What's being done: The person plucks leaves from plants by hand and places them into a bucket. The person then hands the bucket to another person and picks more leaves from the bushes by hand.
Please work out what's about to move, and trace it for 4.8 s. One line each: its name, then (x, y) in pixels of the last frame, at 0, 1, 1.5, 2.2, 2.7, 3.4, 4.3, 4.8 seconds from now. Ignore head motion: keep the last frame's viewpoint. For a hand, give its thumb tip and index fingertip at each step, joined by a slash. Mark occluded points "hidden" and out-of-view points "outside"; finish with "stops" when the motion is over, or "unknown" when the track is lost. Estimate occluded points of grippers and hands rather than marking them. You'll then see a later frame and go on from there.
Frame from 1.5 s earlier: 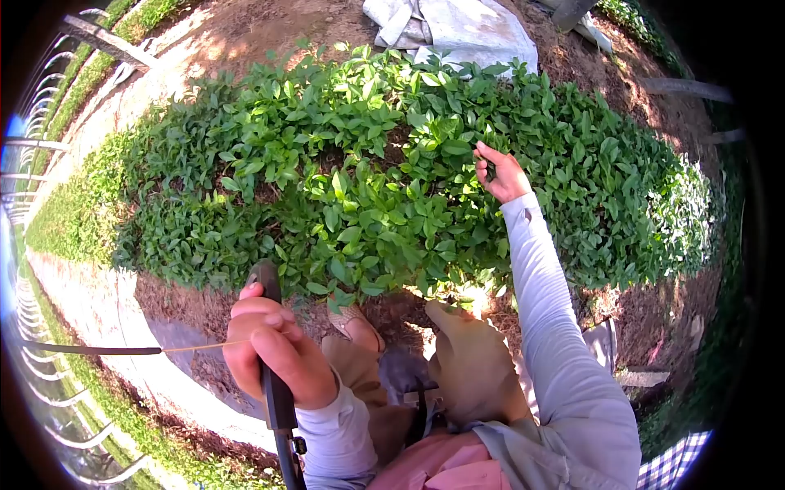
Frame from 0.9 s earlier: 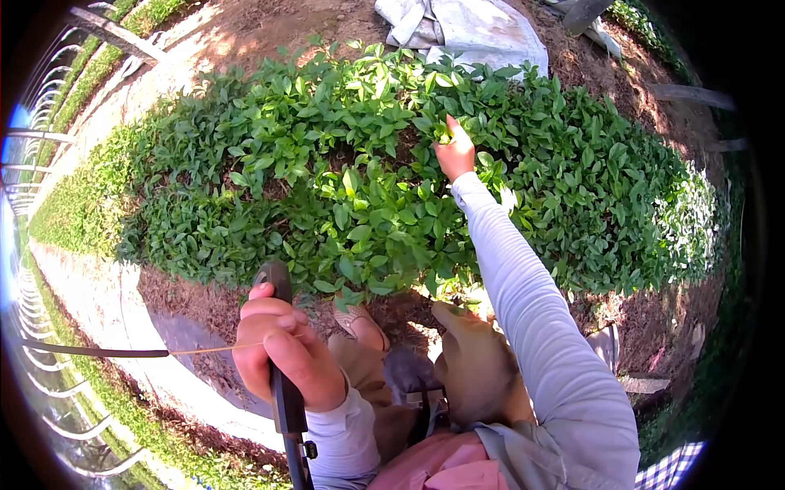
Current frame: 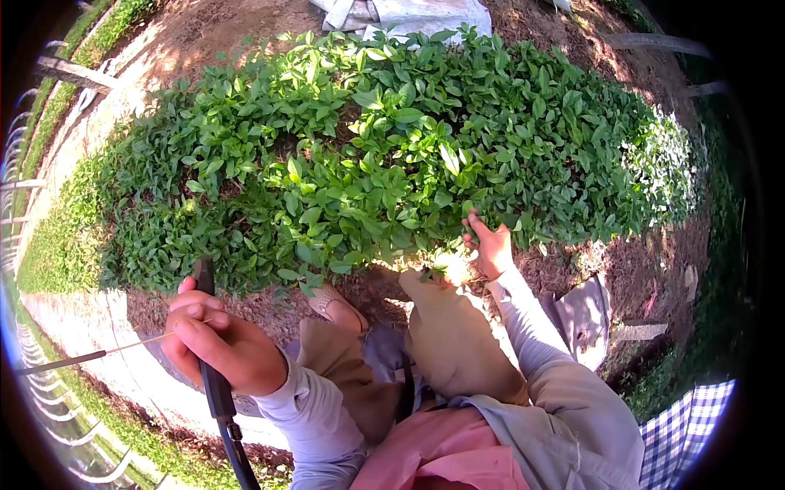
bunch of green tea leaves: (476, 230) (470, 167) (512, 192) (484, 163) (520, 216) (491, 192) (424, 205) (468, 221)
checkered umbrella with black handle: (216, 382) (224, 399) (239, 390) (242, 379) (242, 387) (240, 393) (222, 401) (217, 406)
thin incense stick: (88, 356) (98, 374) (103, 356) (103, 342) (104, 352) (108, 362) (110, 370) (108, 376)
left hand: (181, 321)/(203, 320) (184, 329)/(200, 326) (199, 319)/(221, 320) (207, 307)/(228, 309) (208, 312)/(225, 308) (202, 324)/(227, 329) (184, 334)/(203, 332) (178, 337)/(197, 341)
right hand: (471, 217)/(471, 210) (462, 173)/(464, 159) (510, 180)/(505, 180) (483, 170)/(482, 158) (518, 204)/(515, 201) (488, 181)/(489, 180) (421, 216)/(417, 200) (455, 220)/(449, 206)

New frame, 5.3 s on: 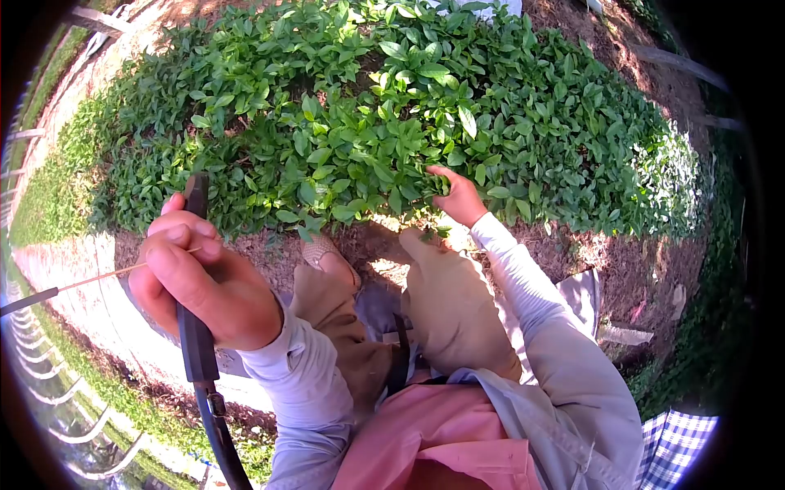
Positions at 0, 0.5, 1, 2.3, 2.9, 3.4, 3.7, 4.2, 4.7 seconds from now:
bunch of green tea leaves: (439, 186) (434, 202) (411, 171) (372, 202) (368, 208) (451, 186) (427, 174) (386, 158) (399, 156)
checkered umbrella with black handle: (196, 339) (195, 334) (201, 333) (194, 342) (179, 350) (170, 355) (175, 353) (171, 334) (178, 339)
thin incense stick: (69, 288) (69, 283) (73, 281) (67, 293) (68, 306) (67, 313) (67, 313) (69, 291) (69, 294)
left hand: (158, 246)/(184, 245) (158, 243)/(181, 243) (160, 246)/(186, 240) (151, 250)/(178, 255) (140, 268)/(161, 260) (132, 278)/(155, 267) (134, 272)/(157, 269) (135, 263)/(165, 250) (142, 261)/(170, 258)
right hand: (436, 197)/(431, 169) (427, 187)/(422, 187) (407, 180)/(404, 162) (387, 203)/(370, 188) (385, 205)/(359, 196) (434, 179)/(432, 177) (413, 174)/(412, 167) (382, 172)/(375, 158) (382, 160)/(384, 150)

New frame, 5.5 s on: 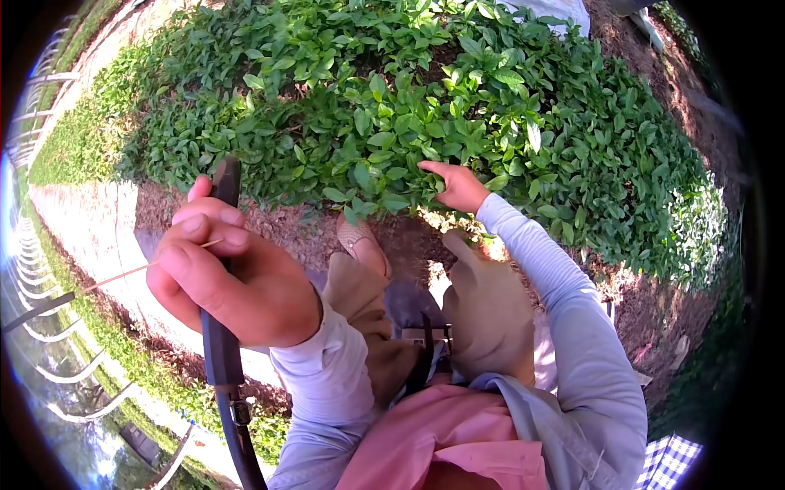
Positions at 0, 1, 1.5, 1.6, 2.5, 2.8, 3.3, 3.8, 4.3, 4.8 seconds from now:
bunch of green tea leaves: (433, 183) (424, 199) (444, 123) (426, 118) (484, 145) (444, 161) (498, 169) (488, 184) (462, 138) (453, 143)
checkered umbrella with black handle: (221, 341) (201, 351) (204, 338) (205, 335) (216, 335) (218, 335) (221, 339) (217, 331) (211, 317) (210, 324)
thin incense stick: (88, 289) (77, 305) (77, 291) (75, 287) (76, 281) (76, 281) (77, 286) (77, 276) (74, 261) (74, 270)
left hand: (168, 250)/(204, 231) (159, 256)/(186, 249) (160, 250)/(190, 239) (160, 249)/(191, 236) (170, 241)/(203, 227) (169, 242)/(201, 228) (174, 244)/(205, 228) (171, 238)/(205, 231) (171, 218)/(202, 216) (167, 228)/(201, 227)
right hand: (434, 194)/(419, 164) (417, 199)/(418, 197) (425, 130)/(429, 118) (413, 129)/(416, 114) (468, 158)/(471, 137) (439, 179)/(435, 164) (484, 171)/(487, 158) (474, 171)/(471, 163) (451, 129)/(451, 124) (447, 151)/(446, 131)

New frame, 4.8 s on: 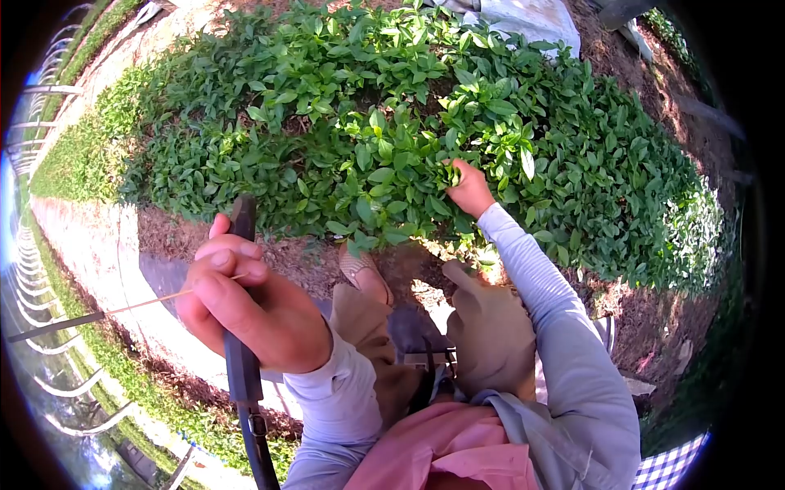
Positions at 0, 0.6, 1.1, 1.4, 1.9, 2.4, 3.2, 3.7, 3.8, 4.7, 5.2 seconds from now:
bunch of green tea leaves: (450, 176) (440, 190) (428, 228) (398, 177) (424, 198) (400, 159) (439, 169) (410, 147) (426, 138) (467, 134) (462, 107)
checkered umbrella with black handle: (242, 361) (212, 366) (189, 368) (187, 369) (188, 364) (184, 359) (189, 365) (189, 351) (193, 353) (201, 353) (209, 335)
thin incense stick: (109, 314) (98, 323) (91, 329) (91, 334) (93, 327) (91, 325) (92, 330) (91, 314) (93, 315) (90, 315) (94, 294)
left hand: (199, 278)/(230, 277) (174, 288)/(192, 280) (156, 295)/(169, 289) (156, 296)/(169, 295) (158, 290)/(170, 289) (156, 287)/(169, 287) (160, 291)/(173, 290) (164, 277)/(179, 277) (167, 278)/(181, 279) (173, 274)/(194, 270) (188, 253)/(201, 255)
right hand: (444, 184)/(443, 165) (428, 204)/(430, 190) (411, 221)/(414, 213) (395, 185)/(403, 164) (410, 195)/(410, 190) (391, 169)/(387, 152) (425, 159)/(423, 155) (392, 142)/(393, 139) (408, 128)/(407, 128) (455, 122)/(454, 118) (446, 110)/(444, 104)

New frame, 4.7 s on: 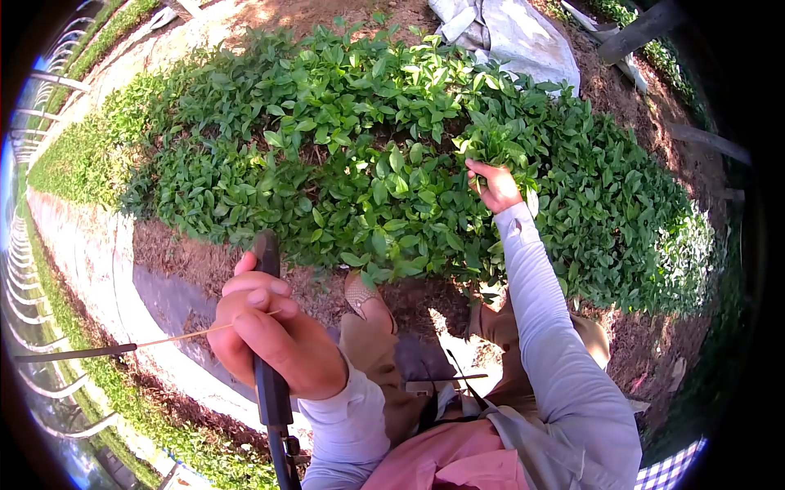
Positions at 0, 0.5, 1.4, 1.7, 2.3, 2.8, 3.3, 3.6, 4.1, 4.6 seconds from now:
bunch of green tea leaves: (481, 174) (477, 149) (466, 165) (484, 162) (456, 104) (446, 105) (422, 92) (437, 130) (474, 139) (457, 84)
checkered umbrella with black handle: (272, 388) (284, 370) (284, 369) (283, 379) (276, 329) (255, 319) (240, 336) (245, 333) (259, 336) (269, 327)
thin incense stick: (133, 348) (141, 325) (141, 322) (134, 334) (136, 278) (126, 272) (118, 280) (118, 273) (108, 280) (110, 268)
left hand: (239, 307)/(262, 304) (256, 286)/(271, 289) (258, 285)/(272, 287) (256, 289)/(270, 295) (264, 248)/(272, 248) (244, 244)/(255, 245) (239, 250)/(239, 250) (244, 245)/(245, 242) (249, 242)/(261, 246) (258, 235)/(275, 243)
right hand: (470, 163)/(469, 158) (463, 151)/(460, 144) (457, 162)/(458, 161) (475, 151)/(471, 148) (441, 108)/(443, 105) (437, 99)/(437, 98) (417, 104)/(421, 91) (425, 123)/(426, 124) (468, 124)/(467, 123) (441, 94)/(441, 83)

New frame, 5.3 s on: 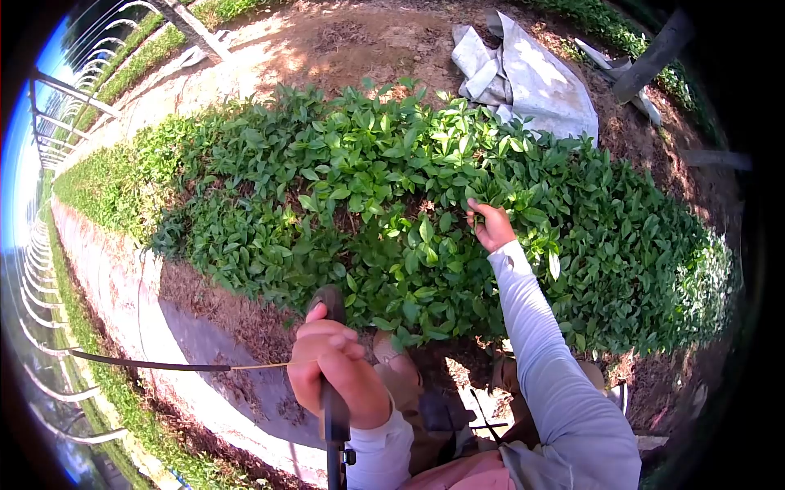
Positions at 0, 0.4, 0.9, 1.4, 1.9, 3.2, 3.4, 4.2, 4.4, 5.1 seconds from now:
bunch of green tea leaves: (483, 211) (446, 194) (461, 196) (451, 199) (427, 189) (405, 204) (441, 187) (443, 167) (430, 137) (468, 198)
checkered umbrella with black handle: (335, 413) (342, 412) (341, 406) (335, 399) (336, 399) (319, 399) (318, 398) (322, 394) (327, 394) (329, 389)
thin incense stick: (193, 367) (200, 369) (202, 361) (196, 353) (195, 357) (189, 362) (187, 359) (191, 356) (194, 357) (196, 350)
left hand: (322, 346)/(337, 350) (329, 347)/(341, 349) (330, 340)/(346, 344) (329, 335)/(338, 338) (328, 334)/(336, 338) (311, 339)/(324, 340) (314, 333)/(322, 337) (319, 331)/(323, 333) (319, 332)/(331, 335) (325, 330)/(336, 330)
right hand: (472, 204)/(470, 201) (450, 200)/(449, 184) (453, 193)/(451, 187) (438, 203)/(435, 193) (417, 192)/(418, 180) (401, 208)/(397, 193) (428, 190)/(423, 183) (430, 169)/(425, 166) (415, 149)/(415, 142) (460, 204)/(448, 204)

